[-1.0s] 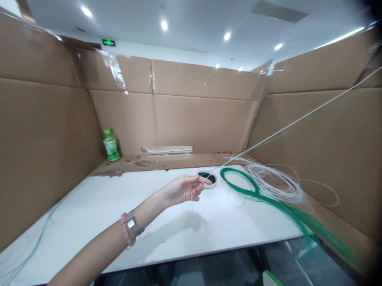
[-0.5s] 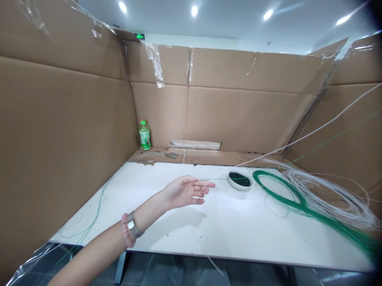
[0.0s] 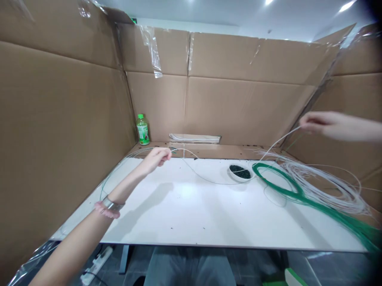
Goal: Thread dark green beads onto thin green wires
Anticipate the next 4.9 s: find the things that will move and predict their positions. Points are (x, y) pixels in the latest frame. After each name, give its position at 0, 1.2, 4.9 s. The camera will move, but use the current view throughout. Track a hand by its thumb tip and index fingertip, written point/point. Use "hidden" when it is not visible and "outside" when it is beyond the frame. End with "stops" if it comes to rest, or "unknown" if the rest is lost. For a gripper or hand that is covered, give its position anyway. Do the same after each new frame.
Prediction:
pair of thin green and white wires: (221, 183) (223, 185) (223, 141)
left hand: (173, 153)/(168, 161) (161, 190)/(174, 187) (220, 152)/(222, 151)
right hand: (329, 108)/(303, 131) (191, 181)/(194, 193) unknown

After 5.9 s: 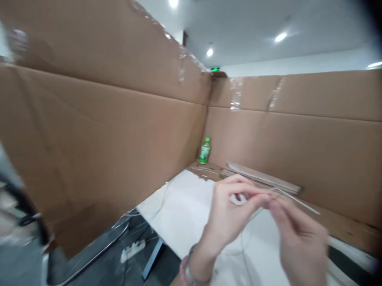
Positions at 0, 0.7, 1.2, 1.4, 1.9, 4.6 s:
pair of thin green and white wires: (263, 205) (305, 263) outside outside (336, 218) (256, 264)
left hand: (291, 203)/(292, 203) (303, 241)/(301, 253) (326, 257)/(328, 259) (352, 269)/(338, 278) (227, 185)/(216, 188) (206, 203)/(209, 198)

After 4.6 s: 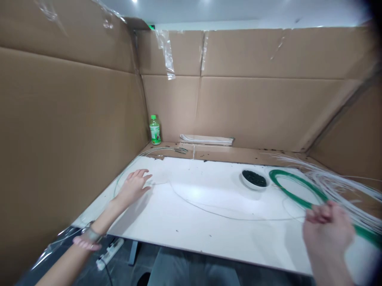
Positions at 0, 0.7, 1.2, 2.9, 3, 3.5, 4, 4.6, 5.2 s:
pair of thin green and white wires: (197, 207) (185, 200) (187, 203) (158, 189) (157, 187) stops
pinch of dark green beads: hidden hidden hidden hidden (250, 175) (250, 168) (224, 169) stops
left hand: (150, 184)/(153, 178) (275, 199)/(277, 204) (267, 202)/(267, 207) (198, 194)/(199, 200) (196, 195)/(196, 200) (192, 195)/(193, 202) stops
right hand: (331, 197)/(328, 206) (269, 208)/(261, 215) (267, 203)/(256, 209) (248, 176)/(249, 174) (248, 175)/(249, 174) (250, 168)/(251, 169) (221, 169)/(224, 170) (223, 169)/(225, 169) (225, 165)/(227, 166)

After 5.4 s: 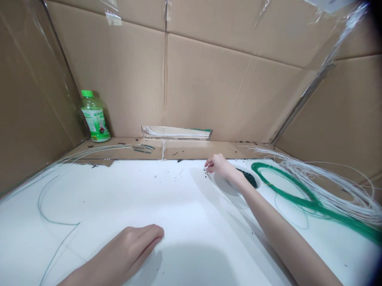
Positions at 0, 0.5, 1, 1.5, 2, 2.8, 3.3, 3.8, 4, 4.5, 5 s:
right hand: (203, 167)/(205, 169) (204, 166)/(205, 167) (204, 166)/(206, 166) (206, 165)/(207, 165) (208, 164)/(209, 163) (219, 170)/(221, 170) unknown

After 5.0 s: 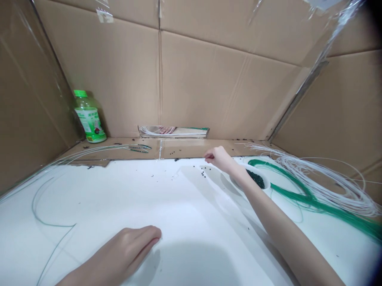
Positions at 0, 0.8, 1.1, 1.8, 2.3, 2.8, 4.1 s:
right hand: (208, 161)/(204, 161) (204, 171)/(199, 170) (210, 172)/(205, 172) (203, 163)/(204, 165) (202, 163)/(203, 164) (204, 163)/(204, 162) (247, 160)/(243, 161)

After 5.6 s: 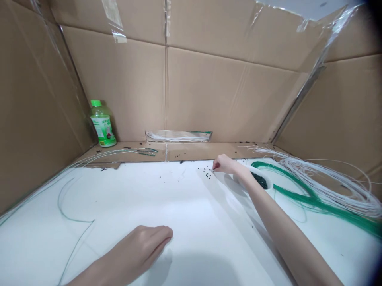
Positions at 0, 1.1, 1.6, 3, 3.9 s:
left hand: (164, 238)/(163, 249) (164, 238)/(164, 249) (165, 236)/(167, 248) (164, 238)/(167, 248) (164, 239)/(169, 243)
right hand: (210, 169)/(213, 170) (210, 168)/(213, 169) (210, 167)/(212, 168) (212, 165)/(213, 167) (222, 163)/(224, 164)

